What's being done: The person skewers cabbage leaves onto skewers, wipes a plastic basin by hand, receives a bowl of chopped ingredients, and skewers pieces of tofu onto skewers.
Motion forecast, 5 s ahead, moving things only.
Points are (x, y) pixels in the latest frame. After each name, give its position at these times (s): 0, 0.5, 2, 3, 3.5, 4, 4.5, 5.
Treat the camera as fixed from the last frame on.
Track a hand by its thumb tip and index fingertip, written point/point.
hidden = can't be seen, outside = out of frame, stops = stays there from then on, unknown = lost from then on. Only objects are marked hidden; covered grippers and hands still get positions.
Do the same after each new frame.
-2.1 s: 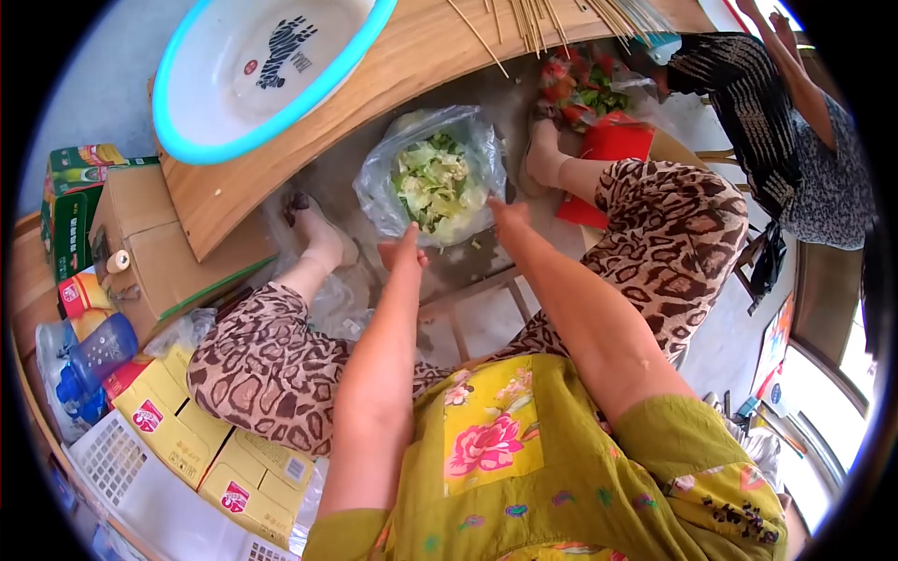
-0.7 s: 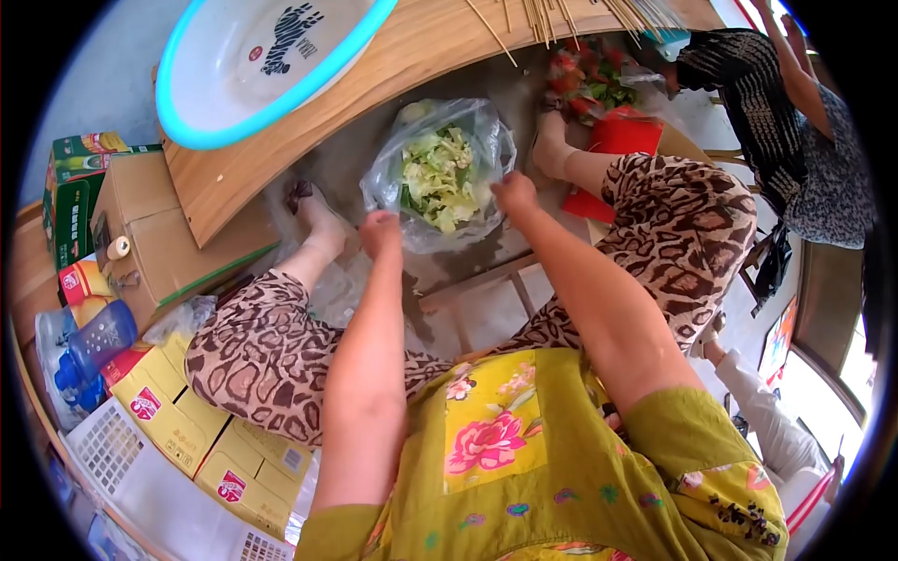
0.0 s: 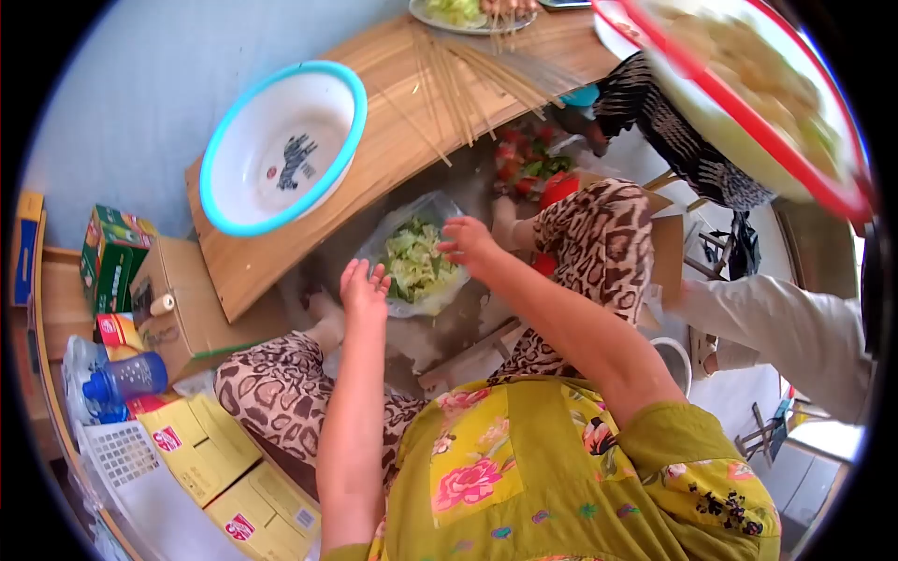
blue-rimmed basin with zebra print: (283, 149) (283, 149) (268, 147) (215, 177) (170, 185) (144, 182) (173, 162) (226, 125)
red-rimmed basin of tofu and cabbage: (744, 91) (744, 91) (744, 91) (316, 36) (330, 44) (323, 126) (328, 163) (347, 176)
left hand: (362, 261)/(353, 259) (301, 133)/(321, 133) (247, 208)/(260, 213) (220, 238)/(227, 243) (192, 252)/(200, 250) (161, 244)/(169, 241) (184, 219)/(190, 220) (214, 171)/(220, 173)
right hand: (444, 226)/(446, 221) (586, 129)/(559, 129) (431, 57)/(437, 75) (375, 59)/(373, 61) (376, 71)/(375, 74) (400, 126)/(398, 129) (422, 165)/(412, 165) (442, 164)/(435, 169)

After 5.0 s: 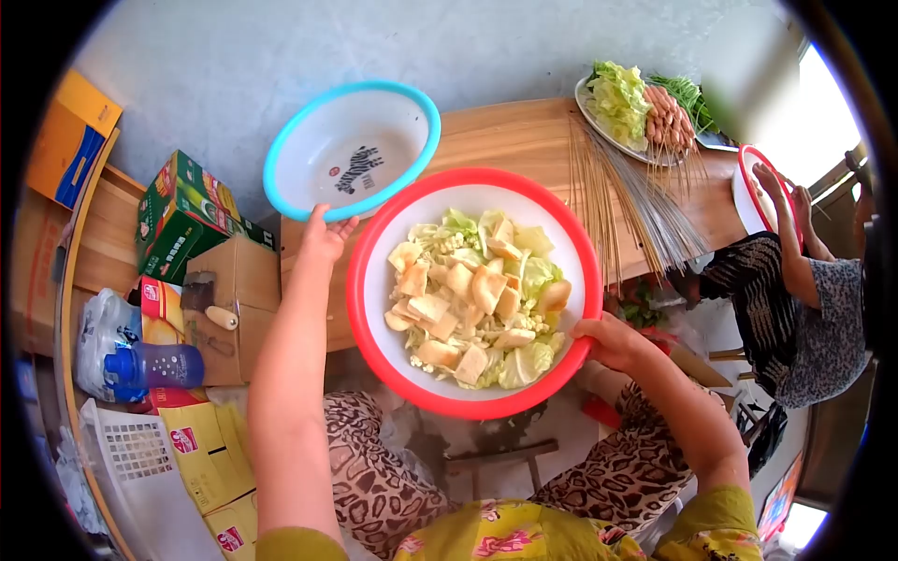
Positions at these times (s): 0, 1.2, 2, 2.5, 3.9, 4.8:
left hand: (324, 202)/(329, 203) (399, 368)/(379, 344) (476, 430)/(457, 391) (501, 525)/(514, 508) (445, 311)/(454, 296) (460, 315)/(467, 301)
right hand: (573, 328)/(562, 323) (560, 357)/(553, 346) (629, 363)/(613, 346) (618, 392)/(599, 379) (655, 271)/(657, 266) (642, 273)/(644, 274)

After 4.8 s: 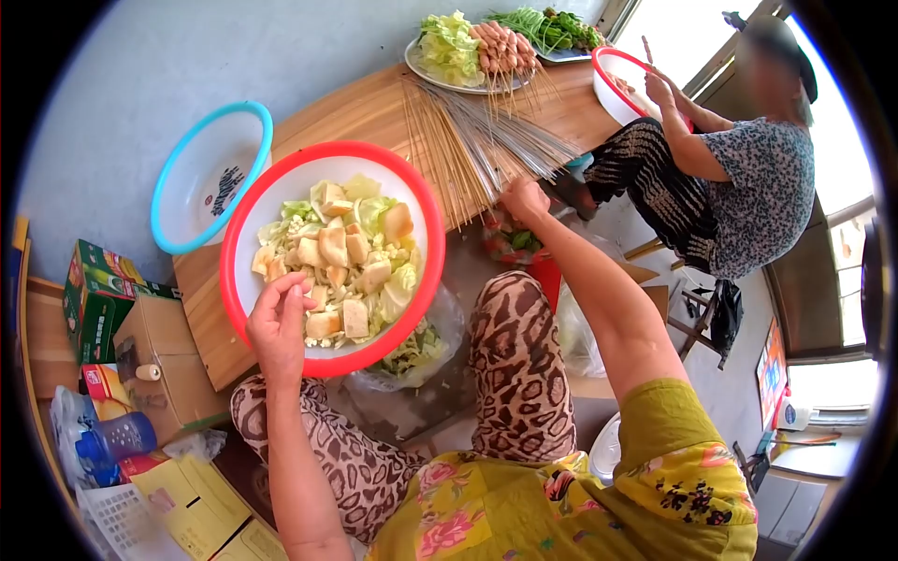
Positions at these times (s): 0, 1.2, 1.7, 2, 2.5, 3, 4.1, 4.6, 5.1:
thin metal skewer: hidden hidden (468, 366) (392, 415) (451, 409) (458, 404) hidden (370, 420) (363, 416)
left hand: (296, 288)/(301, 275) (301, 304)/(305, 291) (297, 303)/(309, 283) (291, 337)/(304, 317) (314, 318)/(312, 302) (316, 333)/(317, 320) (263, 301)/(270, 280) stops
right hand: (505, 195)/(510, 196) (509, 207)/(513, 216) (490, 383)/(491, 394) (451, 459)/(455, 460) (446, 412)/(430, 410) (458, 413)/(440, 412) unknown

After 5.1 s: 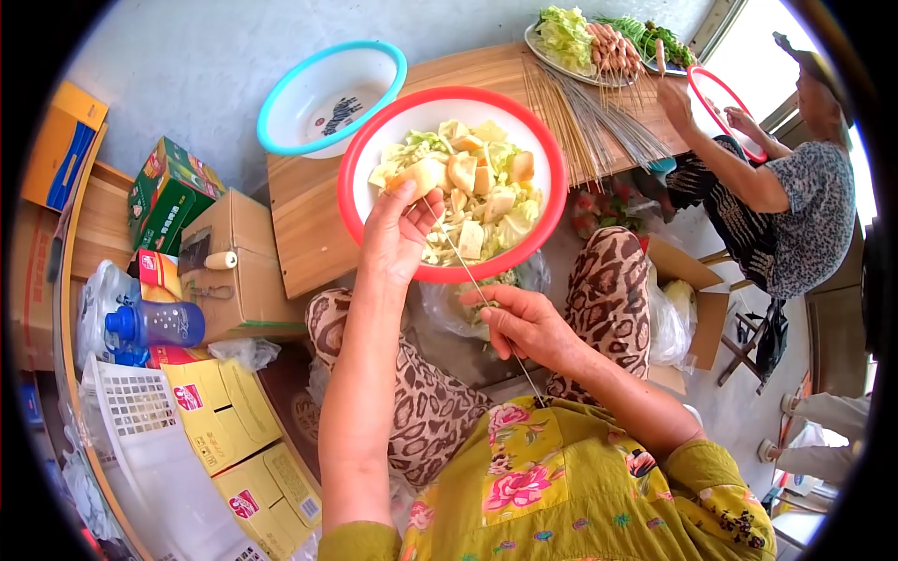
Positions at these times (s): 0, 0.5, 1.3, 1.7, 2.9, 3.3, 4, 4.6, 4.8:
thin metal skewer: (488, 307) (481, 302) (480, 284) (482, 257) (545, 296) (519, 305) (514, 314) stops
browned tofu piece: (418, 178) (425, 180) (435, 182) (458, 192) (527, 242) (494, 252) (484, 265) stops
right hand: (487, 313)/(467, 305) (482, 315)/(465, 303) (478, 286)/(461, 279) (479, 257)/(463, 253) (547, 301)/(529, 296) (521, 318)/(503, 311) (516, 326)/(498, 319) stops

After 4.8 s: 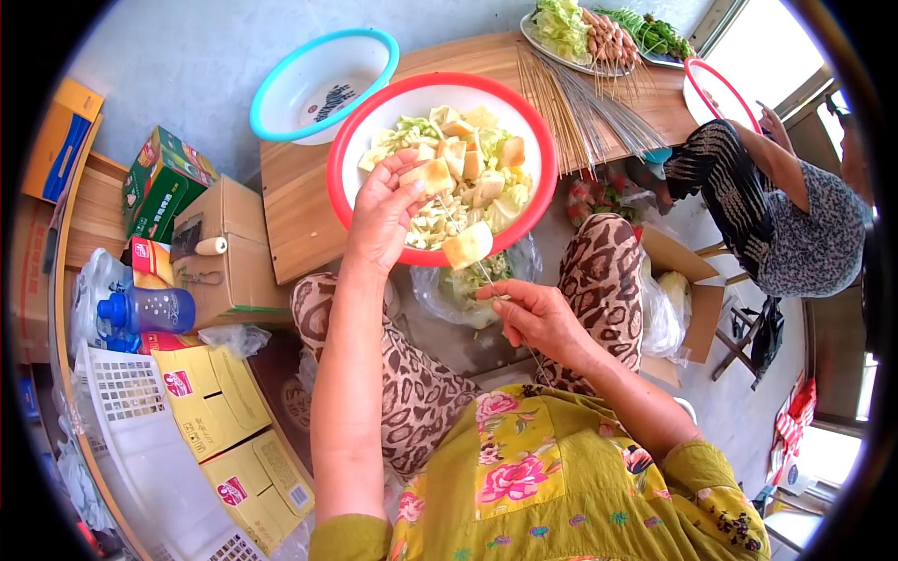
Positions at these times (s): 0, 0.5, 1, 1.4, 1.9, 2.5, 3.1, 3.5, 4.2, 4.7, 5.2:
thin metal skewer: (497, 295) (493, 281) (490, 271) (492, 270) (493, 282) (492, 274) (484, 260) (479, 259) (479, 263) (528, 274) (546, 291)
browned tofu piece: (467, 245) (466, 232) (462, 213) (463, 219) (462, 236) (458, 227) (455, 206) (450, 204) (455, 210) (510, 225) (529, 247)
browned tofu piece: (427, 178) (436, 186) (442, 184) (438, 180) (421, 176) (433, 188) (436, 177) (432, 173) (441, 177) (499, 191) (517, 210)
left hand: (421, 182)/(416, 155) (435, 189)/(425, 157) (437, 182)/(429, 155) (427, 177)/(431, 159) (408, 174)/(413, 158) (426, 180)/(431, 164) (436, 183)/(430, 163) (433, 180)/(426, 160) (424, 175)/(424, 163) (394, 182)/(397, 169) (449, 187)/(434, 184)
right hand: (500, 305)/(487, 299) (498, 293)/(486, 286) (489, 275)/(476, 269) (493, 278)/(481, 270) (497, 293)/(484, 283) (496, 285)/(483, 277) (483, 268)/(473, 261) (476, 262)/(462, 261) (471, 250)/(456, 249) (524, 268)/(507, 262) (544, 290)/(525, 282)

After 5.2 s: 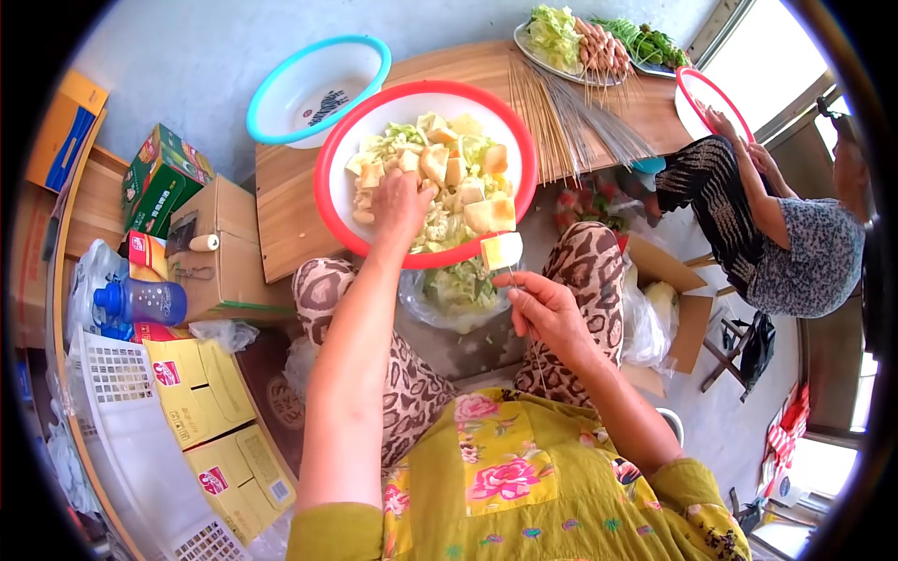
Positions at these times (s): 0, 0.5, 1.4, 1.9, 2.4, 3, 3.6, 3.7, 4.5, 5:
thin metal skewer: (516, 295) (499, 296) (472, 292) (473, 290) (475, 270) (466, 264) (465, 260) (465, 261) (449, 177) (254, 237)
browned tofu piece: (501, 251) (481, 260) (453, 256) (457, 255) (457, 230) (447, 228) (443, 211) (443, 212) (443, 117) (231, 184)
browned tofu piece: (490, 215) (468, 225) (436, 225) (440, 223) (444, 198) (423, 186) (426, 181) (426, 182) (439, 72) (222, 157)
left hand: (431, 193)/(417, 189) (396, 175)/(400, 164) (389, 182)/(397, 170) (397, 184)/(402, 177) (434, 196)/(443, 190) (415, 186)/(416, 180) (432, 198)/(435, 179) (431, 197)/(430, 177) (455, 276)/(458, 269) (269, 277)/(272, 274)
right hand: (514, 294)/(496, 286) (497, 302)/(482, 294) (473, 298)/(460, 292) (473, 297)/(459, 292) (473, 273)/(461, 267) (465, 272)/(454, 265) (462, 266)/(451, 260) (461, 267)/(450, 261) (442, 201)/(430, 182) (452, 246)/(434, 230)

